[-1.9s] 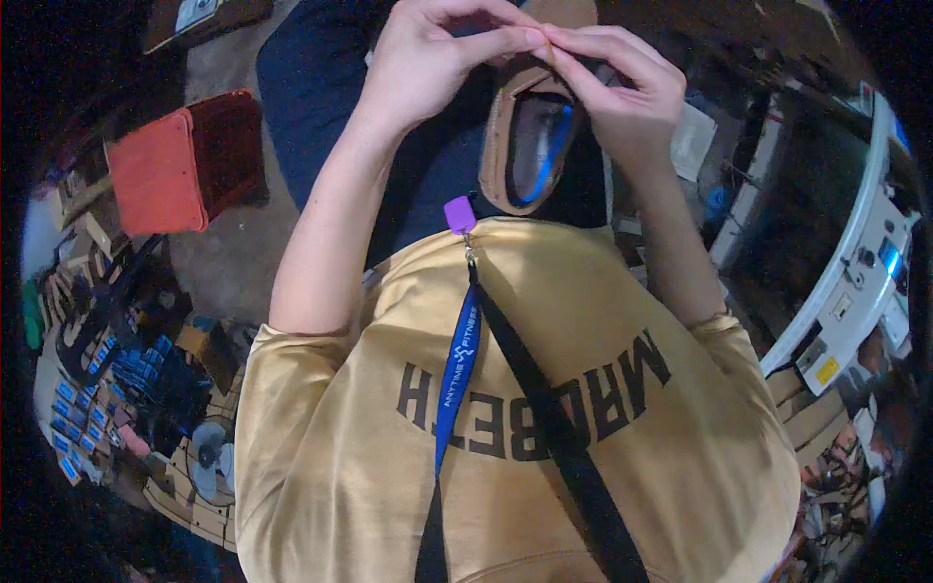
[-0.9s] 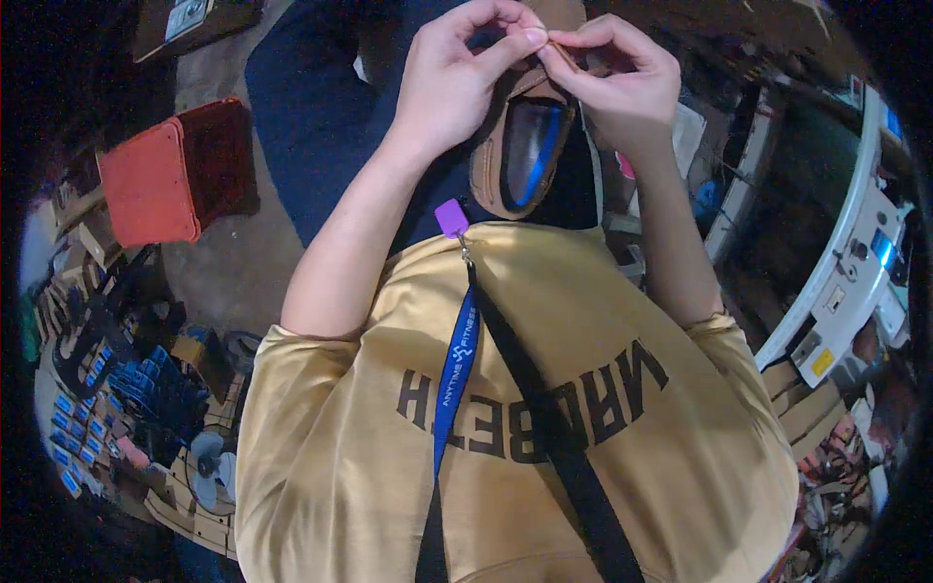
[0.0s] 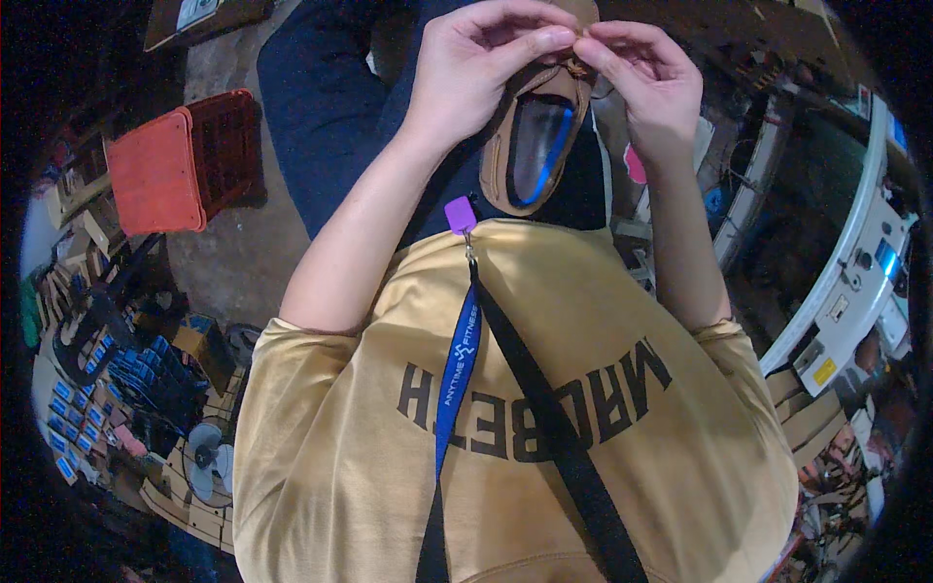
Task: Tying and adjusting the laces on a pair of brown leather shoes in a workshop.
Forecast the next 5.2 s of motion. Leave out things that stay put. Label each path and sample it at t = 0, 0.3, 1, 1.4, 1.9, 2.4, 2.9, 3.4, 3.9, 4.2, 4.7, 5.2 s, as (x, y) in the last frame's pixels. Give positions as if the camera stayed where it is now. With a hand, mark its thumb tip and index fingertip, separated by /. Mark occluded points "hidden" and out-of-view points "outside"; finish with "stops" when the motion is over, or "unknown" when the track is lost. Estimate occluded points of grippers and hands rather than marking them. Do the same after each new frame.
left hand: (557, 33)/(560, 12) (549, 23)/(544, 1) (545, 28)/(556, 18) (541, 34)/(548, 27) (551, 46)/(561, 38) (553, 50)/(557, 35) (550, 56)/(552, 43) (547, 50)/(548, 45) (556, 51)/(557, 43) (560, 60)/(561, 49) stops
right hand: (589, 50)/(595, 26) (572, 39)/(593, 21) (592, 32)/(580, 19) (584, 51)/(575, 36) (581, 58)/(586, 46) (585, 53)/(592, 42) (577, 63)/(574, 46) (576, 58)/(582, 42) (583, 49)/(606, 18) (587, 57)/(606, 21) (584, 61)/(593, 30) (593, 56)/(589, 27)

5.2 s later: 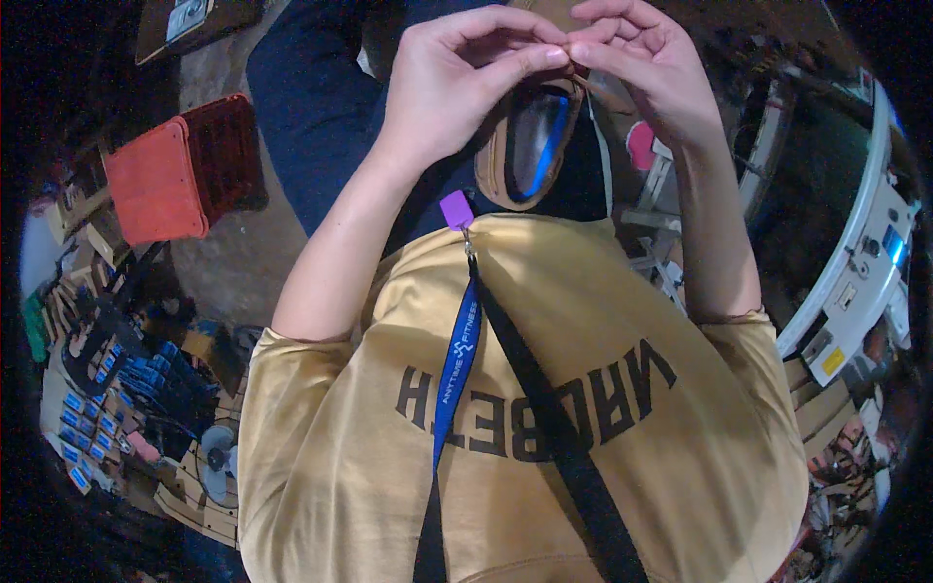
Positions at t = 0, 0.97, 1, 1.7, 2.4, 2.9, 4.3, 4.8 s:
brown leather shoe with laces: (541, 86) (533, 82) (533, 82) (537, 81) (530, 84) (534, 84) (531, 88) (545, 124)
left hand: (552, 48)/(554, 38) (523, 20)/(518, 12) (520, 20)/(515, 13) (518, 17)/(520, 13) (516, 15)/(511, 7) (549, 42)/(554, 20) (529, 66)/outside (452, 58)/(450, 32)
right hand: (581, 44)/(577, 13) (555, 50)/(560, 3) (557, 51)/(562, 9) (539, 43)/(538, 3) (554, 46)/(559, 22) (562, 55)/(569, 25) (542, 124)/(599, 55) (595, 118)/(563, 64)

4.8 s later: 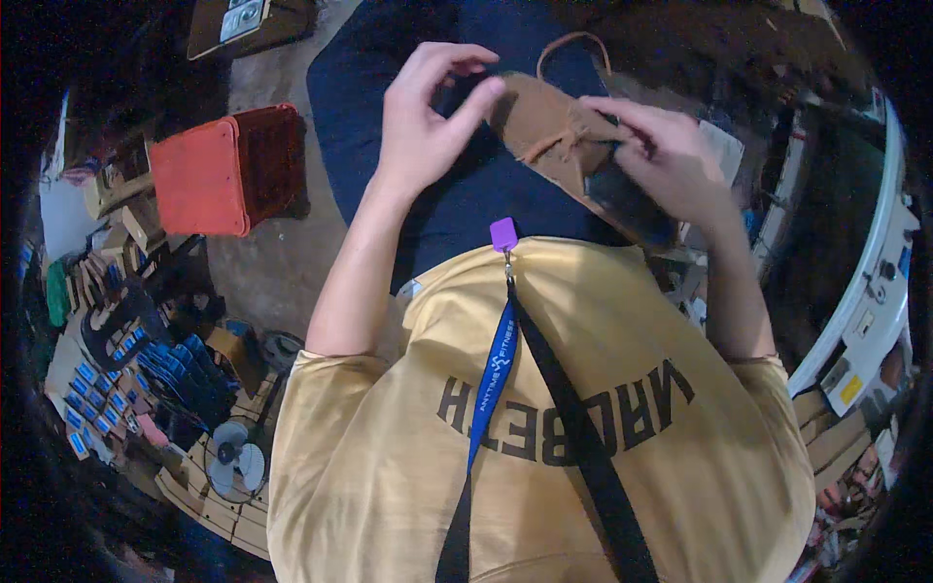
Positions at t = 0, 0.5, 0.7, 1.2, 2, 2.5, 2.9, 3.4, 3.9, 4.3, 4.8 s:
left hand: (498, 87)/(497, 62) (563, 111)/(559, 94) (559, 101)/(558, 82) (540, 48)/(560, 33) (556, 97)/outside (566, 81)/(565, 61) (565, 88)/(570, 61) (560, 88)/(558, 68) (563, 86)/(566, 71) (564, 86)/(567, 83) (561, 82)/(564, 80)
right hand: (626, 149)/(598, 96) (622, 142)/(601, 97) (593, 118)/(585, 109) (577, 97)/(569, 100) (569, 103)/(566, 61) (580, 93)/(570, 70) (597, 92)/(587, 73) (578, 97)/(570, 83) (586, 102)/(578, 87) (590, 109)/(583, 96) (596, 117)/(587, 100)

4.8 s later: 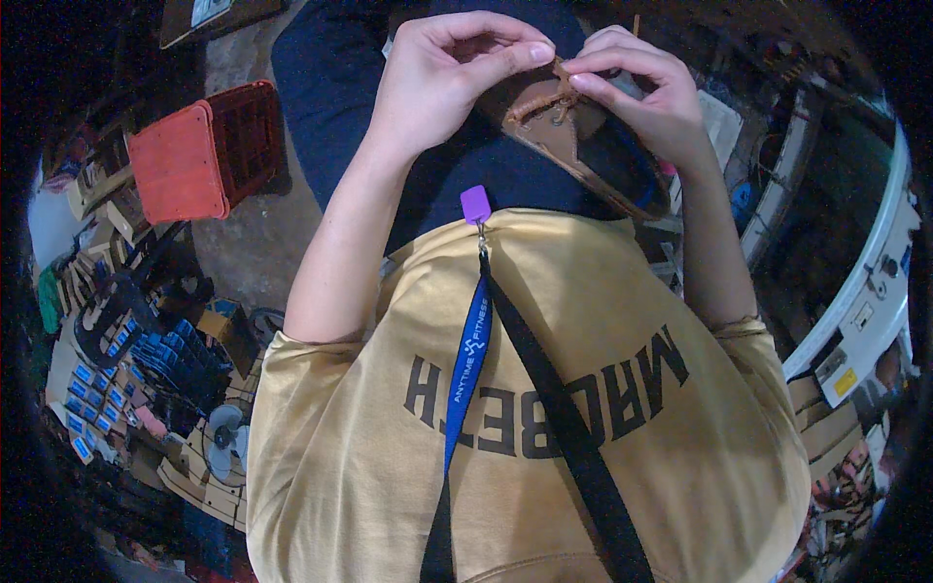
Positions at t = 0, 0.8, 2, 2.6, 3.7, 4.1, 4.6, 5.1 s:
left hand: (537, 47)/(542, 45) (550, 51)/(551, 42) (549, 42)/(545, 38) (560, 52)/(554, 39) (566, 92)/(558, 22) (548, 62)/(506, 25) (553, 64)/(516, 38) (550, 59)/(512, 41)
right hand: (579, 85)/(569, 67) (571, 83)/(572, 70) (572, 103)/(577, 84) (587, 77)/(585, 70) (581, 76)/(577, 72) (581, 84)/(584, 73) (567, 80)/(582, 66) (570, 83)/(581, 67)

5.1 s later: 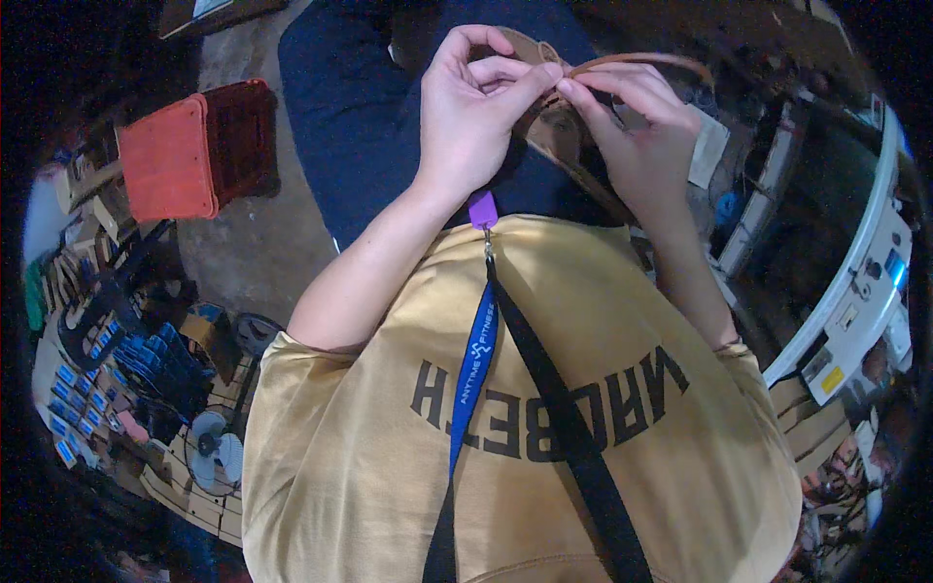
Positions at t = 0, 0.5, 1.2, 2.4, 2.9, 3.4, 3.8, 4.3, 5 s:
left hand: (550, 67)/(514, 48) (557, 76)/(531, 51) (561, 76)/(550, 44) (577, 70)/(574, 29) (560, 84)/(554, 46) (556, 85)/(548, 42) (535, 52)/(546, 32) (587, 92)/(569, 36) (581, 73)/(564, 36)
right hand: (568, 90)/(579, 76) (579, 77)/(580, 72) (574, 93)/(582, 81) (587, 95)/(587, 74) (581, 93)/(583, 58) (577, 94)/(583, 75) (575, 89)/(582, 71) (585, 87)/(585, 66) (598, 100)/(609, 66)

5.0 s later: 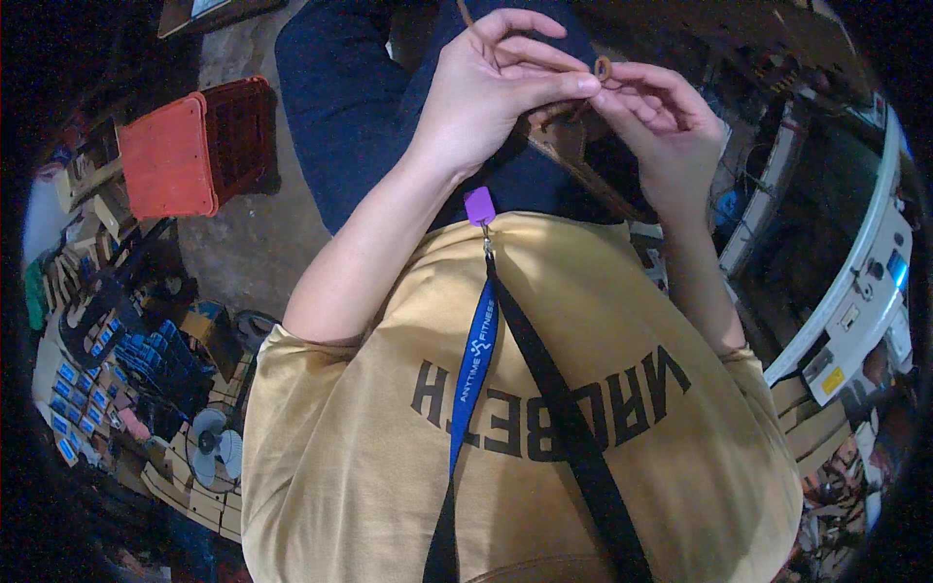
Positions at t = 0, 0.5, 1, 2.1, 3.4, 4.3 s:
left hand: (581, 71)/(564, 34) (570, 74)/(565, 49) (574, 82)/(582, 62) (568, 82)/(573, 68) (600, 68)/(602, 40) (582, 79)/(568, 43)
right hand: (598, 99)/(609, 64) (589, 93)/(603, 56) (589, 89)/(603, 67) (577, 93)/(587, 75) (601, 95)/(607, 69) (587, 94)/(598, 75)

